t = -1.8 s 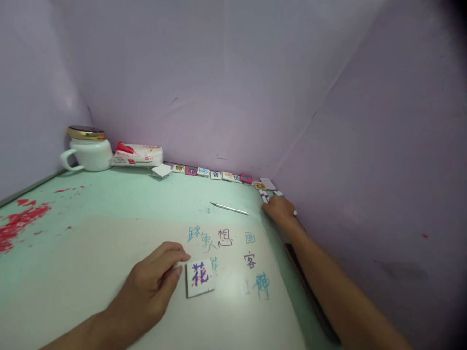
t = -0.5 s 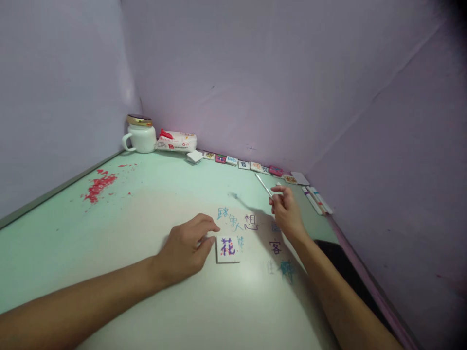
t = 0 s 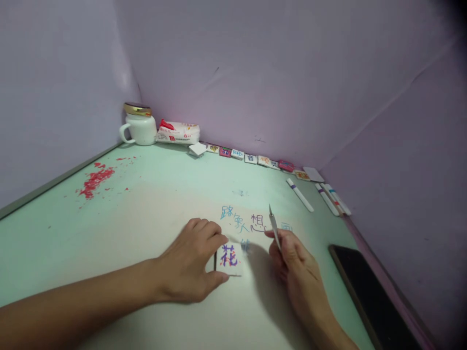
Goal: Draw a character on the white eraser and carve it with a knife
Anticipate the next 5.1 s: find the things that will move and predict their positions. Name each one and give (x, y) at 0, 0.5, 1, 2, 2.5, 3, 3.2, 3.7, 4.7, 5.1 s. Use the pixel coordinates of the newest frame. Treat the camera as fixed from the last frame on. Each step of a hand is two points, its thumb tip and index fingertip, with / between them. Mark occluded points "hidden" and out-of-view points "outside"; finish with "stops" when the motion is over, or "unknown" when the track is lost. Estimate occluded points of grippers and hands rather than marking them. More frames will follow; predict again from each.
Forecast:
silver craft knife: (276, 231) (282, 253) (282, 238) (270, 230) (268, 231) (272, 231) (287, 224) (354, 228) (351, 233) (345, 235)
white square eraser with purple character: (229, 259) (229, 266) (228, 265) (229, 264) (229, 264) (228, 264) (233, 254) (219, 223) (222, 228) (228, 264)
left hand: (222, 273)/(229, 249) (219, 281)/(231, 254) (219, 281)/(232, 255) (222, 279)/(232, 253) (222, 277)/(231, 253) (225, 282)/(231, 253) (228, 265)/(231, 249) (206, 226)/(224, 225) (211, 238)/(230, 226) (219, 281)/(238, 253)
right hand: (276, 236)/(266, 234) (284, 252)/(277, 238) (301, 250)/(274, 241) (267, 238)/(268, 247) (265, 238)/(259, 247) (269, 234)/(266, 246) (282, 228)/(277, 236) (287, 224)/(276, 234) (285, 226)/(274, 235) (284, 228)/(275, 236)

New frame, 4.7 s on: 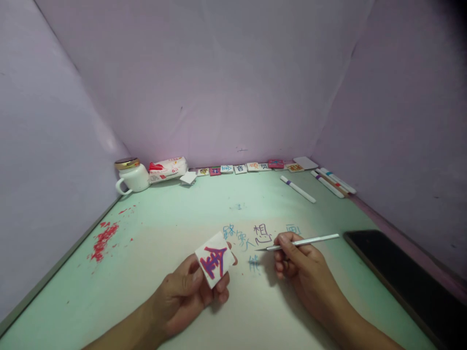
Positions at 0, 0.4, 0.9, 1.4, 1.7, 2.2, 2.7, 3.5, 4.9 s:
silver craft knife: (299, 243) (301, 245) (289, 261) (287, 255) (284, 255) (284, 254) (283, 253) (277, 253) (278, 251)
white square eraser with purple character: (215, 260) (237, 293) stops
left hand: (203, 275)/(225, 252) (234, 315)/(245, 278) (241, 314)/(241, 278) (242, 313)/(240, 278) (242, 314)/(240, 280) (241, 314)/(239, 279) (241, 314)/(239, 280) (235, 311)/(237, 281) (236, 307)/(237, 279)
right hand: (279, 235)/(276, 246) (278, 238)/(277, 248) (262, 257)/(260, 272) (263, 256)/(261, 268) (261, 257)/(259, 272) (257, 256)/(262, 271) (255, 258)/(256, 273) (251, 261)/(252, 275) (252, 259)/(256, 275)

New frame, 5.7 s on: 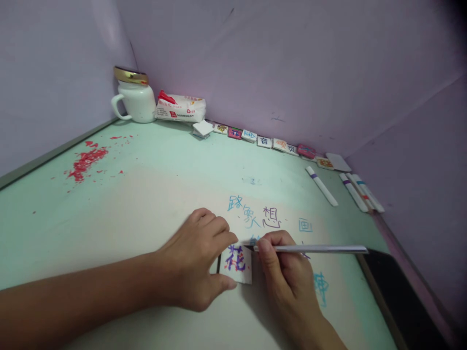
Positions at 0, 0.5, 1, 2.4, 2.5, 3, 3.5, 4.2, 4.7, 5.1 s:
silver craft knife: (305, 249) (301, 252) (304, 253) (304, 262) (305, 263) (307, 261) (301, 261) (313, 255) (312, 251) (307, 250)

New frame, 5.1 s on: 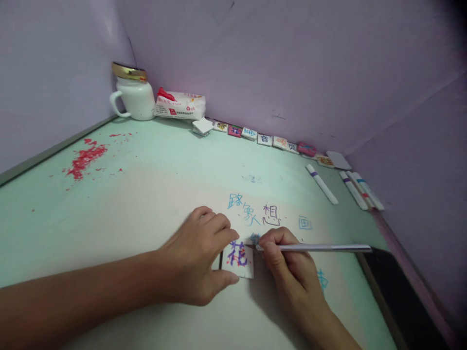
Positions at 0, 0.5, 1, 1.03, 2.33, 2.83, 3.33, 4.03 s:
silver craft knife: (308, 248) (327, 246) (291, 229) (294, 227) stops
white marker with purple band: (322, 184) (322, 184) (322, 184) (322, 184) (287, 334) (325, 322) (371, 306) (310, 288)
left hand: (232, 273)/(237, 247) (232, 273)/(238, 245) (231, 271)/(239, 244) (230, 270)/(239, 243) (248, 319)/(249, 306) unknown
right hand: (266, 241)/(261, 254) (306, 223)/(299, 212) (307, 228)/(286, 203) (307, 228)/(288, 202) (302, 349)/outside unknown

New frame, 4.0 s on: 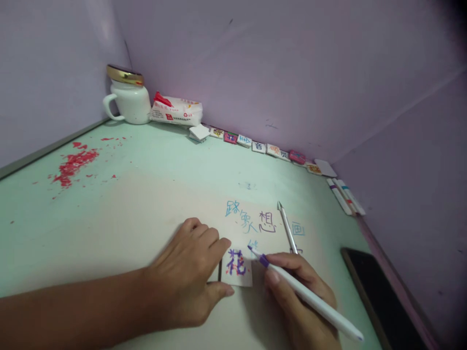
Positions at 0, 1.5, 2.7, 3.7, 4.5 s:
white marker with purple band: (306, 295) (296, 272) (297, 266) (327, 278) outside
left hand: (225, 284)/(228, 255) (230, 283)/(228, 256) (228, 279)/(229, 255) (218, 271)/(244, 242) (223, 333)/(269, 310)
right hand: (268, 270)/(265, 263) (254, 255)/(252, 261) (261, 252)/(259, 261) (290, 259)/(283, 259) (269, 325)/(264, 326)

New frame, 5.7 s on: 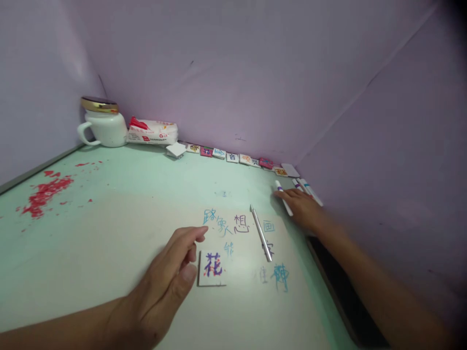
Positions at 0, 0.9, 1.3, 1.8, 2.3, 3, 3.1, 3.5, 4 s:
silver craft knife: (260, 234) (258, 225) (288, 263) (284, 258) (271, 259) (275, 250) (274, 250) (268, 247) (265, 247)
white marker with purple band: (279, 205) (285, 196) stops
left hand: (185, 260)/(203, 232) (190, 258)/(206, 238) (207, 278)/(215, 246) (207, 281)/(216, 254) (206, 280)/(216, 256) stops

